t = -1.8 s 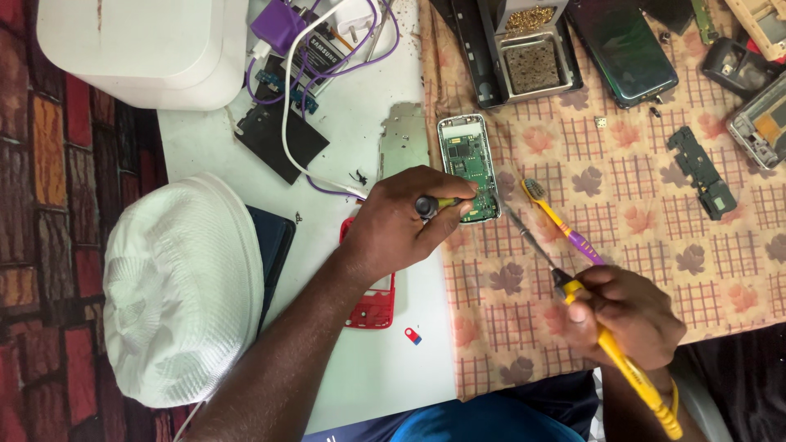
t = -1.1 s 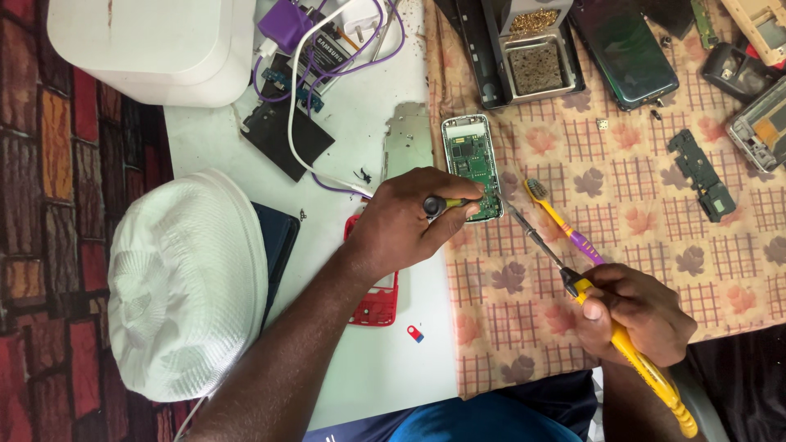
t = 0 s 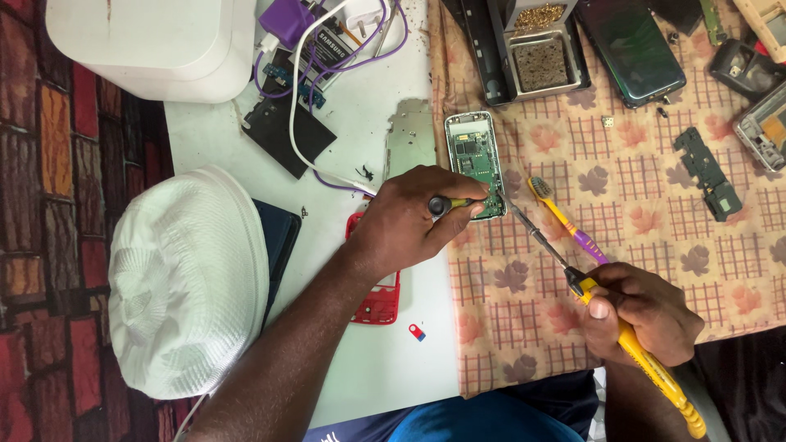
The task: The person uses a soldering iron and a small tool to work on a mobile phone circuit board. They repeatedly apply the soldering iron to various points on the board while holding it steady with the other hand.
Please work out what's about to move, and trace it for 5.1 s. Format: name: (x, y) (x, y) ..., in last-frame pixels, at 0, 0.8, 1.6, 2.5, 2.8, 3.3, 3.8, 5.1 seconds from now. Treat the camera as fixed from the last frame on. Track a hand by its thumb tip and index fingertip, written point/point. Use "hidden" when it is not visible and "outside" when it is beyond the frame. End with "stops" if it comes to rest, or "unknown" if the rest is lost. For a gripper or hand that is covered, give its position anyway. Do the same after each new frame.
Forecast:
right hand: (592, 294)/(612, 308) (582, 300)/(625, 321) (589, 297)/(620, 313) (597, 293)/(615, 307) (596, 292)/(614, 305) (603, 296)/(626, 310) (599, 296)/(622, 311) (599, 301)/(627, 317)

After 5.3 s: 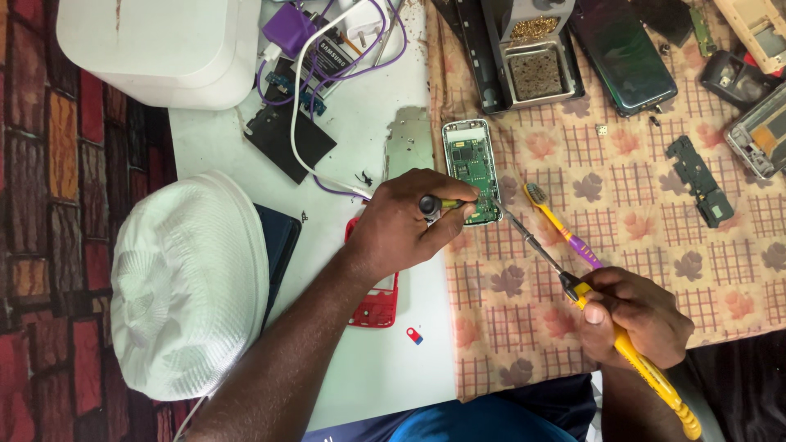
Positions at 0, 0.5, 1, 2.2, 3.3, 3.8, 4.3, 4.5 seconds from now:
right hand: (587, 300)/(614, 317) (584, 301)/(610, 318) (581, 299)/(613, 314) (573, 301)/(595, 318) (583, 307)/(622, 327) stops

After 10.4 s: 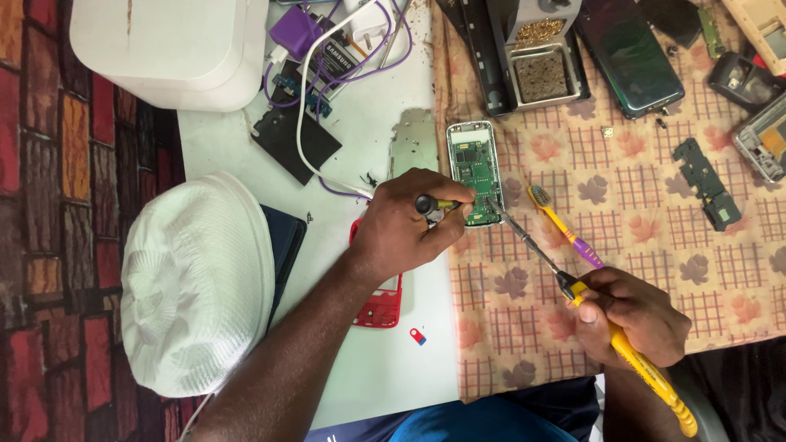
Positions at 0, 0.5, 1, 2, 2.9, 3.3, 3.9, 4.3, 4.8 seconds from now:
right hand: (581, 304)/(611, 317) (583, 303)/(614, 318) (581, 300)/(609, 319) (579, 304)/(611, 317) (569, 302)/(590, 314) (576, 304)/(599, 317) (572, 304)/(596, 321) (569, 303)/(588, 312) (569, 300)/(590, 312)

